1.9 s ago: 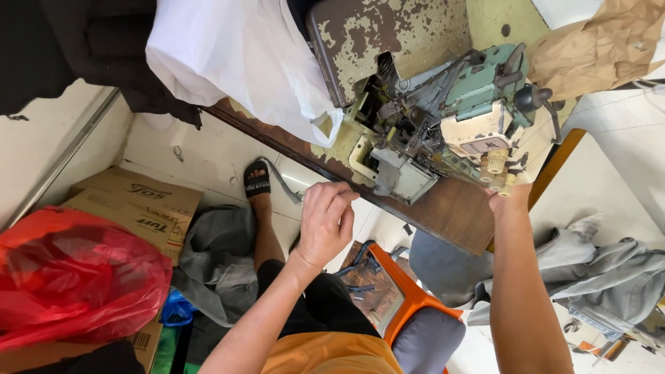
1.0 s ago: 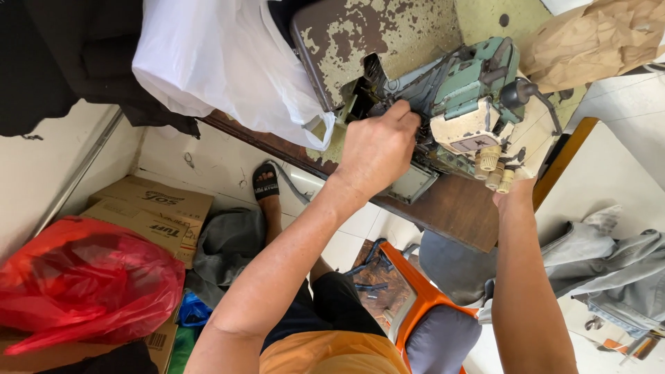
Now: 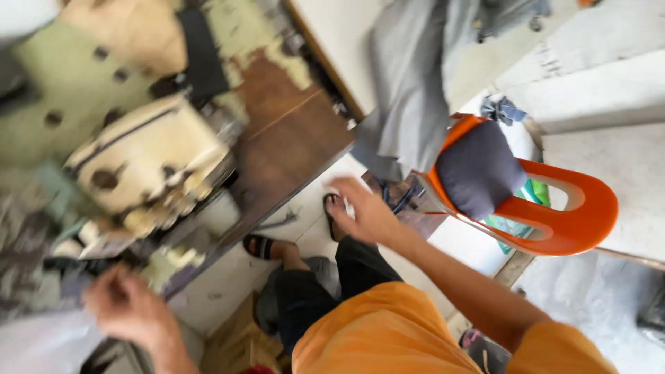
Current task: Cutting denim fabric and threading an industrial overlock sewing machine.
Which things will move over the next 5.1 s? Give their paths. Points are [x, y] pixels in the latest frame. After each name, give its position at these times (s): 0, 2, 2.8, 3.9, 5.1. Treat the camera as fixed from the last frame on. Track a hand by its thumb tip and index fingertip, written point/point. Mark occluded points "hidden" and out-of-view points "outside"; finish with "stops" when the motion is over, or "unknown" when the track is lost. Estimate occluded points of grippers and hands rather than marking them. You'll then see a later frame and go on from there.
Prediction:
curved metal tweezers: hidden hidden [276, 202] hidden [340, 199]
left hand: [124, 281]/[119, 271] [497, 155]/[495, 142] [186, 289]/[184, 274] [201, 300]/[200, 291] [203, 297]/[205, 289]

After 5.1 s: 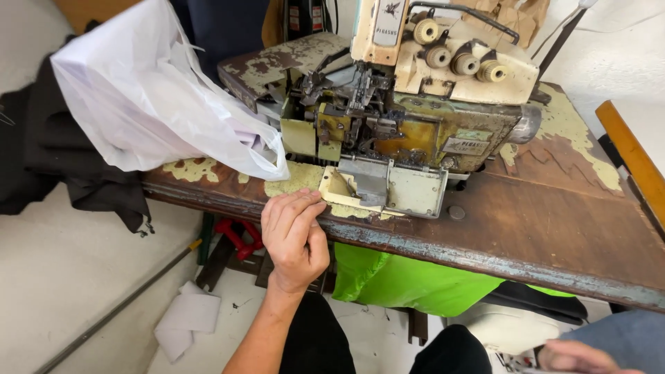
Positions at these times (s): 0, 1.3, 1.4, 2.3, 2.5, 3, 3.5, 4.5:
curved metal tweezers: [540, 370] [431, 134] [424, 131] [452, 149] [438, 156] [425, 113] [430, 102] [421, 140]
left hand: [310, 215]/[326, 205] [307, 216]/[323, 202] [309, 215]/[324, 202] [304, 212]/[323, 199] [294, 194]/[318, 195] [307, 189]/[318, 190] [300, 178]/[313, 174] [301, 179]/[313, 178]
right hand: [591, 356]/[546, 330] [416, 126]/[408, 113] [407, 124]/[398, 112] [438, 140]/[431, 129] [427, 150]/[424, 138] [416, 110]/[407, 102] [418, 101]/[413, 92] [409, 134]/[405, 127]

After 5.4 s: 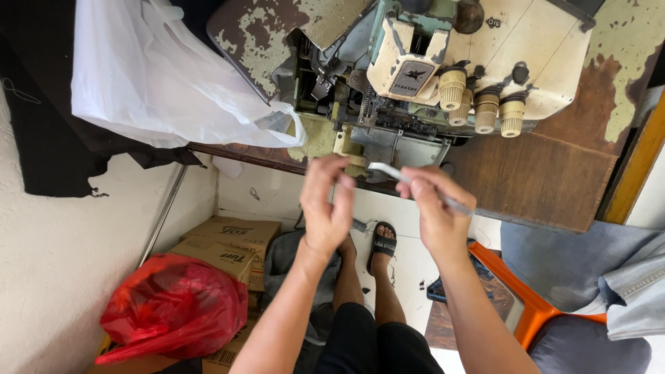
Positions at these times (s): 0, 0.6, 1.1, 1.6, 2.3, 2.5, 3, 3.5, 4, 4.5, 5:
curved metal tweezers: [421, 187] [434, 144] [433, 137] [430, 133] [436, 154] [432, 160] [435, 189] [497, 308] [502, 315] [509, 324] [511, 322]
orange plastic chair with grey cushion: [563, 328] [563, 328] [563, 328] [563, 328] [563, 328] [563, 328] [563, 328] [563, 328] [587, 364] [569, 335] [569, 335]
left hand: [345, 174]/[350, 160] [314, 163]/[324, 178] [315, 164]/[324, 180] [322, 165]/[331, 177] [387, 121]/[394, 128] [388, 130]/[392, 128] [400, 239]/[411, 241] [459, 302]/[473, 299] [446, 323]/[445, 326] [464, 346]/[470, 344] [453, 317]/[444, 331]
right hand: [415, 178]/[406, 169] [435, 147]/[433, 134] [435, 140]/[431, 127] [432, 136]/[428, 123] [437, 153]/[429, 145] [435, 161]/[426, 152] [427, 189]/[406, 181] [474, 308]/[454, 307] outside [476, 323]/[463, 339] [451, 324]/[454, 313]

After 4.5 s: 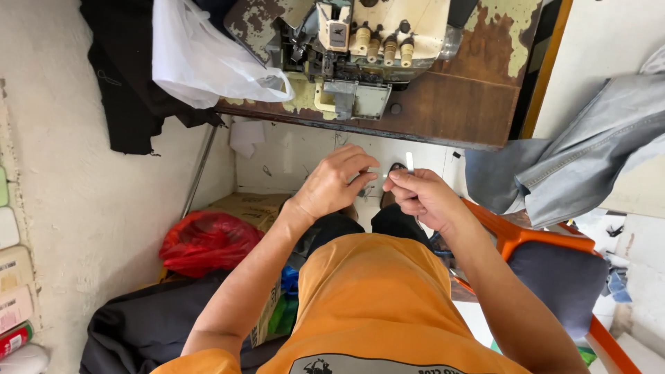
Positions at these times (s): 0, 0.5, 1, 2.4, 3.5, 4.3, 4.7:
curved metal tweezers: [410, 171] [409, 168] [414, 166] [397, 149] [384, 127] [372, 110] [370, 108]
left hand: [376, 172]/[378, 169] [369, 157]/[369, 171] [365, 150]/[368, 167] [371, 153]/[372, 148] [340, 97]/[346, 96] [348, 92]/[351, 90] [346, 93]/[350, 91]
right hand: [393, 174]/[387, 185] [377, 175]/[380, 170] [390, 167]/[394, 144] [374, 149]/[373, 152] [387, 133]/[382, 123] [373, 113]/[366, 107] [370, 112]/[365, 105]

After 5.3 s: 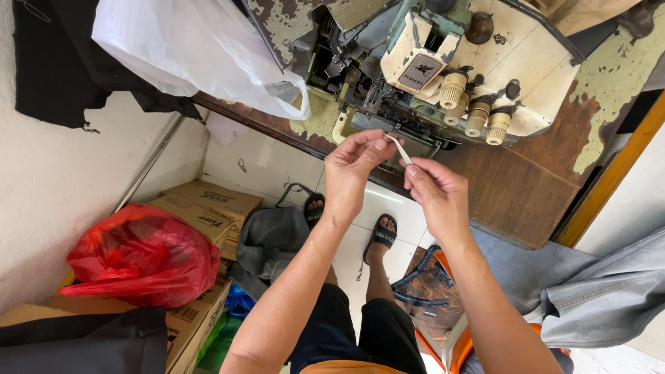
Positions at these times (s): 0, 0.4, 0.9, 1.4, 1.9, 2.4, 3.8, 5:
curved metal tweezers: [410, 164] [412, 143] [412, 142] [412, 139] stops
left hand: [383, 140]/[386, 133] [385, 133]/[385, 130] [385, 133]/[383, 130] [386, 131]/[384, 126] [388, 132]/[382, 122] [386, 123]/[386, 121] [395, 129]/[388, 126] [394, 127]/[388, 124]
right hand: [408, 167]/[401, 158] [411, 146]/[405, 139] [410, 145]/[405, 139] [410, 143]/[404, 137] stops

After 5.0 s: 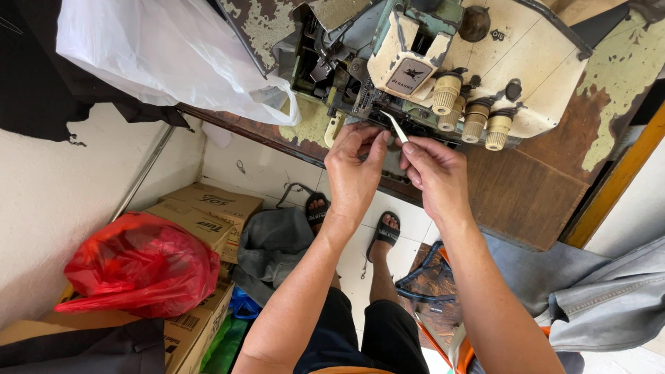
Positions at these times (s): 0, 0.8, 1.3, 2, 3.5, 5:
curved metal tweezers: [405, 141] [412, 147] [433, 170] [416, 184] [433, 164] [434, 233]
left hand: [387, 132]/[381, 129] [382, 132]/[378, 128] [378, 132]/[376, 130] [379, 132]/[377, 131] [374, 144]/[372, 133] [368, 246]/[369, 250]
right hand: [405, 144]/[400, 136] [412, 153]/[409, 139] [435, 180]/[434, 160] [407, 168]/[398, 164] [434, 161]/[433, 149] [408, 223]/[399, 216]

